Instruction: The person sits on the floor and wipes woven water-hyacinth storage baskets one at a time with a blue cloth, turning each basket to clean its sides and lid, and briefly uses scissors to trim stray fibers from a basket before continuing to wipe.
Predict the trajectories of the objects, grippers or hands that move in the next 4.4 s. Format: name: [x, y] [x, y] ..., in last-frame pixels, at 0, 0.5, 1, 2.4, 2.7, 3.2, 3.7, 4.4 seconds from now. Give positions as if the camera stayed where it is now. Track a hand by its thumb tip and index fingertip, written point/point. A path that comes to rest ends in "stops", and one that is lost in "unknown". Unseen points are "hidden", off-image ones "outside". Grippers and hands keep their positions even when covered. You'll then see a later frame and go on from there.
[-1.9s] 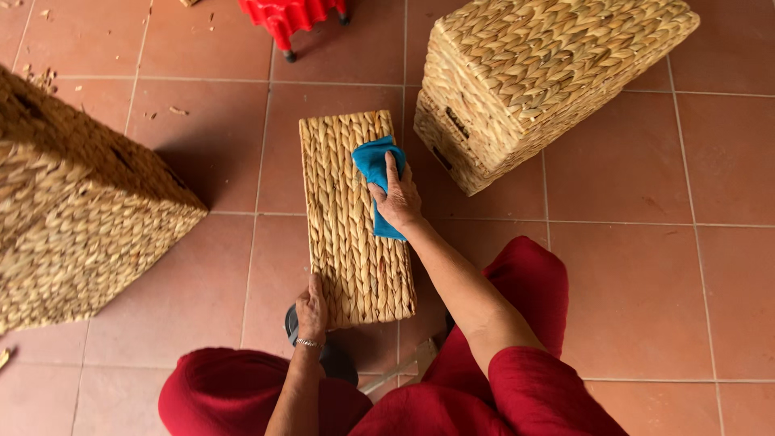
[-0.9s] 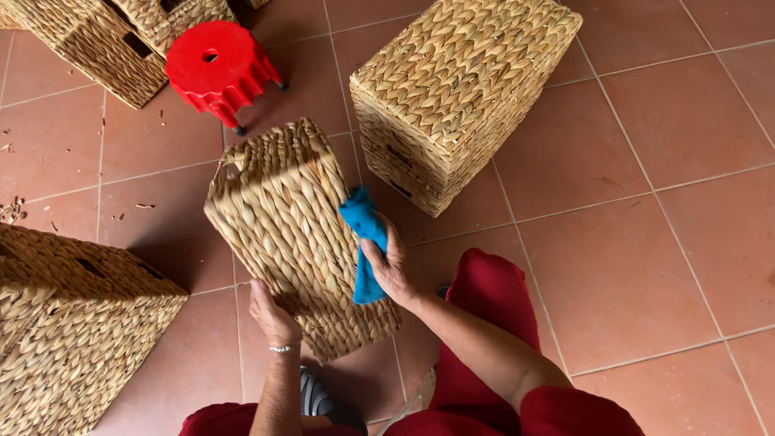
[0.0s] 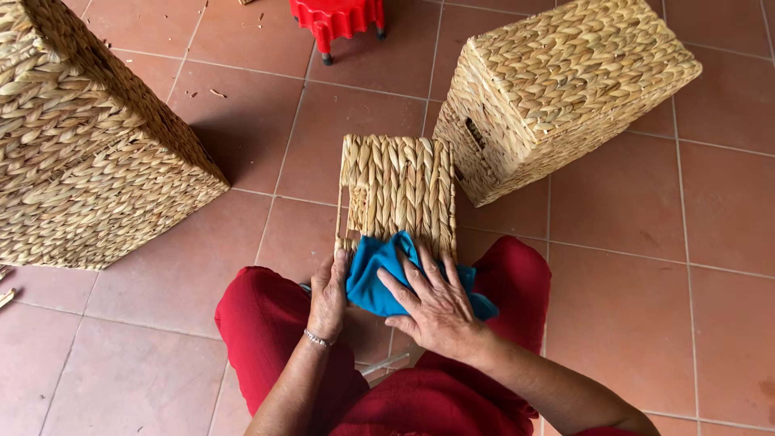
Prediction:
woven water-hyacinth basket: [398, 208] [398, 224] [403, 225] [398, 222] [387, 222] [386, 221] [366, 219] [363, 224]
blue cloth: [394, 274] [397, 161] [396, 143] [408, 182] [408, 144] [411, 195] [404, 233] [400, 184]
left hand: [340, 252]/[356, 248] [339, 252]/[356, 250] [343, 253]/[363, 256] [351, 252]/[362, 248] [336, 247]/[351, 244] [337, 251]/[350, 253] [316, 252]/[331, 254] [306, 256]/[322, 256]
right hand: [392, 306]/[390, 260] [386, 184]/[389, 152] [385, 161]/[395, 126] [406, 193]/[412, 159] [399, 171]/[414, 134] [404, 211]/[416, 172] [403, 259]/[410, 220] [393, 211]/[405, 172]

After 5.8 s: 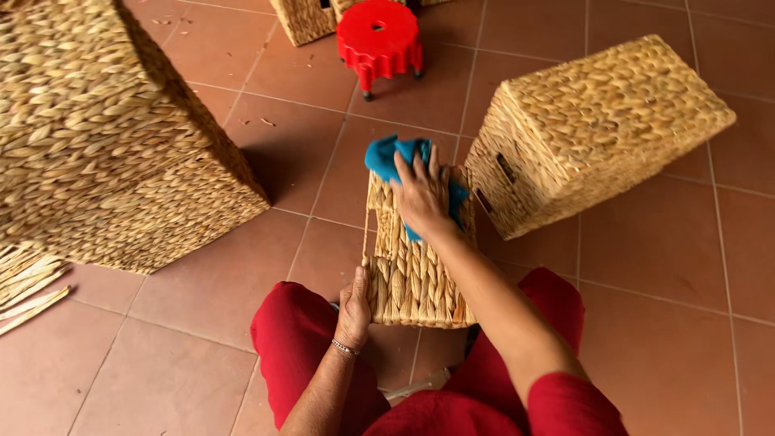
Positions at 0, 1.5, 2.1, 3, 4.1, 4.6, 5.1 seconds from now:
woven water-hyacinth basket: [418, 252] [428, 244] [434, 247] [420, 252] [408, 211] [418, 230] [422, 249]
blue cloth: [402, 167] [427, 160] [451, 185] [448, 190] [475, 265] [410, 293] [419, 181]
left hand: [355, 268]/[381, 267] [372, 262]/[383, 256] [386, 267]/[401, 265] [364, 286]/[375, 285] [350, 267]/[368, 268] [370, 300]/[379, 305] [376, 310]/[392, 330]
right hand: [389, 184]/[393, 152] [425, 177]/[431, 147] [454, 199]/[457, 170] [450, 200]/[461, 173] [484, 276]/[481, 268] [422, 320]/[423, 297] [413, 201]/[414, 174]

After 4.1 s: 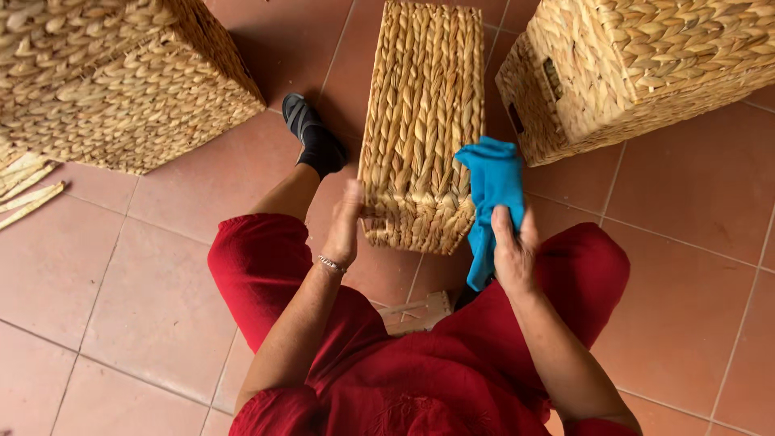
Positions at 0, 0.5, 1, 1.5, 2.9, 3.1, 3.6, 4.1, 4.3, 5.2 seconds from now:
woven water-hyacinth basket: [423, 127] [432, 148] [434, 170] [438, 148] [436, 167] [439, 157] [433, 174] [437, 159] [435, 176] [434, 163]
blue cloth: [493, 197] [416, 220] [440, 88] [420, 254] [422, 94] [408, 228] [446, 77] [411, 227] [410, 124] [448, 94]
left hand: [352, 187]/[372, 188] [373, 222]/[383, 227] [379, 232]/[395, 252] [374, 229]/[394, 241] [376, 233]/[390, 246] [378, 226]/[393, 229] [379, 220]/[396, 222] [375, 216]/[397, 234] [380, 220]/[397, 226] [376, 225]/[387, 230]
right hand: [500, 212]/[498, 202] [425, 249]/[430, 226] [431, 113]/[435, 79] [425, 271]/[406, 249] [423, 120]/[422, 90] [420, 241]/[407, 219] [451, 109]/[453, 65] [435, 240]/[416, 213] [419, 137]/[419, 105] [453, 119]/[457, 85]

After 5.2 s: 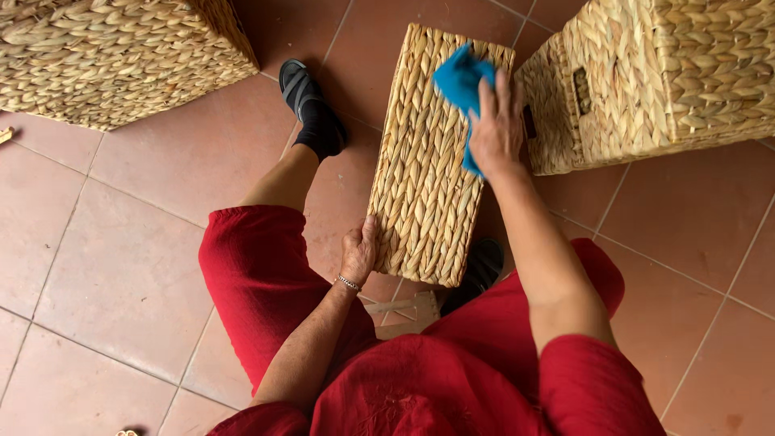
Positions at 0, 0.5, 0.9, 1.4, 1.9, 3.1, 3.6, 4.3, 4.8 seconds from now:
woven water-hyacinth basket: [438, 157] [439, 148] [433, 161] [435, 150] [434, 158] [441, 165] [446, 161] [441, 165] [429, 172]
blue cloth: [465, 87] [427, 240] [479, 74] [445, 210] [453, 150] [401, 73] [487, 96] [496, 101] [504, 126]
left hand: [370, 217]/[379, 221] [371, 215]/[381, 217] [373, 222]/[382, 221] [368, 213]/[378, 215] [372, 220]/[381, 223] [367, 226]/[377, 236] [387, 216]/[394, 216] [387, 206]/[384, 197] [395, 108]/[396, 112]
right hand: [466, 115]/[477, 79] [428, 267]/[433, 233] [472, 88]/[498, 56] [439, 234]/[455, 201] [446, 169]/[474, 136] [404, 102]/[413, 59] [479, 119]/[499, 91] [484, 100]/[512, 71] [505, 116]/[507, 107]

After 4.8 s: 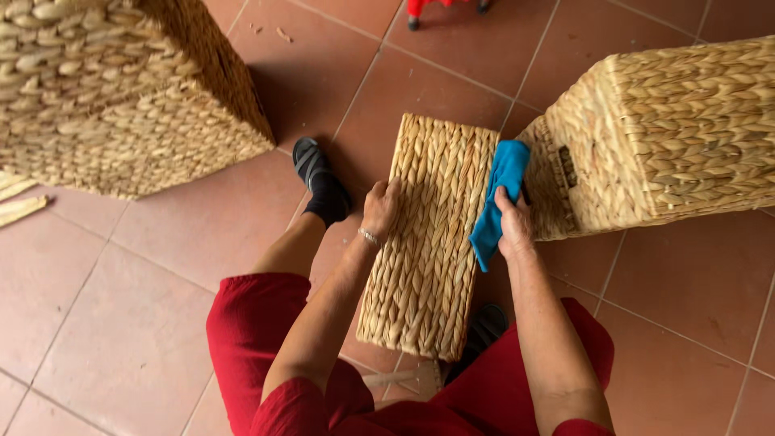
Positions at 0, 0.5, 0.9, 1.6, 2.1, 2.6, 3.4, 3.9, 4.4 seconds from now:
woven water-hyacinth basket: [430, 236] [449, 192] [426, 224] [423, 258] [437, 251] [429, 258] [425, 252] [417, 233] [330, 196]
blue cloth: [500, 194] [536, 239] [526, 286] [414, 268] [425, 300] [407, 165] [408, 157] [410, 336] [492, 269]
left hand: [397, 178]/[398, 181] [380, 243]/[387, 253] [338, 299]/[358, 285] [360, 304]/[375, 308] [354, 300]/[382, 313] [355, 292]/[375, 309] [360, 288]/[379, 299] [345, 271]/[363, 274] [208, 218]/[240, 208]
right hand: [500, 185]/[502, 176] [544, 241]/[529, 226] [532, 291]/[519, 279] [408, 288]/[406, 247] [413, 332]/[412, 296] [397, 195]/[409, 150] [403, 178]/[414, 143] [426, 356]/[420, 333] [516, 254]/[502, 248]

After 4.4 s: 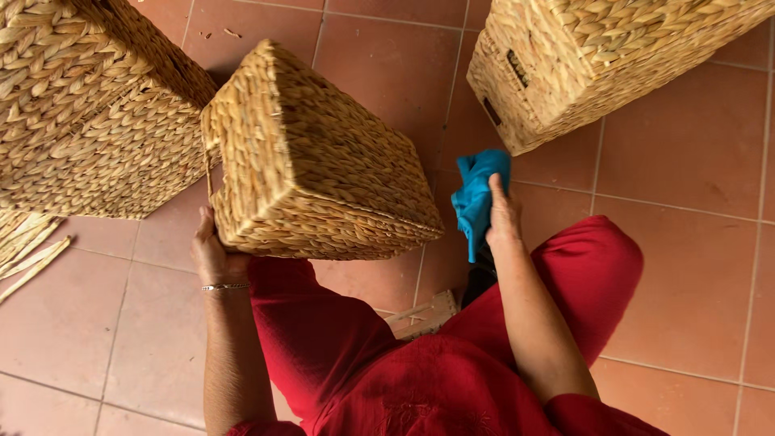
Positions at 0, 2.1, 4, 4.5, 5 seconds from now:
woven water-hyacinth basket: [309, 163] outside hidden hidden hidden
blue cloth: [478, 194] outside [548, 119] [501, 140] [501, 135]
left hand: [204, 208]/[230, 193] [507, 74]/[511, 63] outside unknown
right hand: [496, 171]/[485, 172] outside [527, 90]/[538, 85] [481, 120]/[493, 117] [484, 120]/[493, 116]

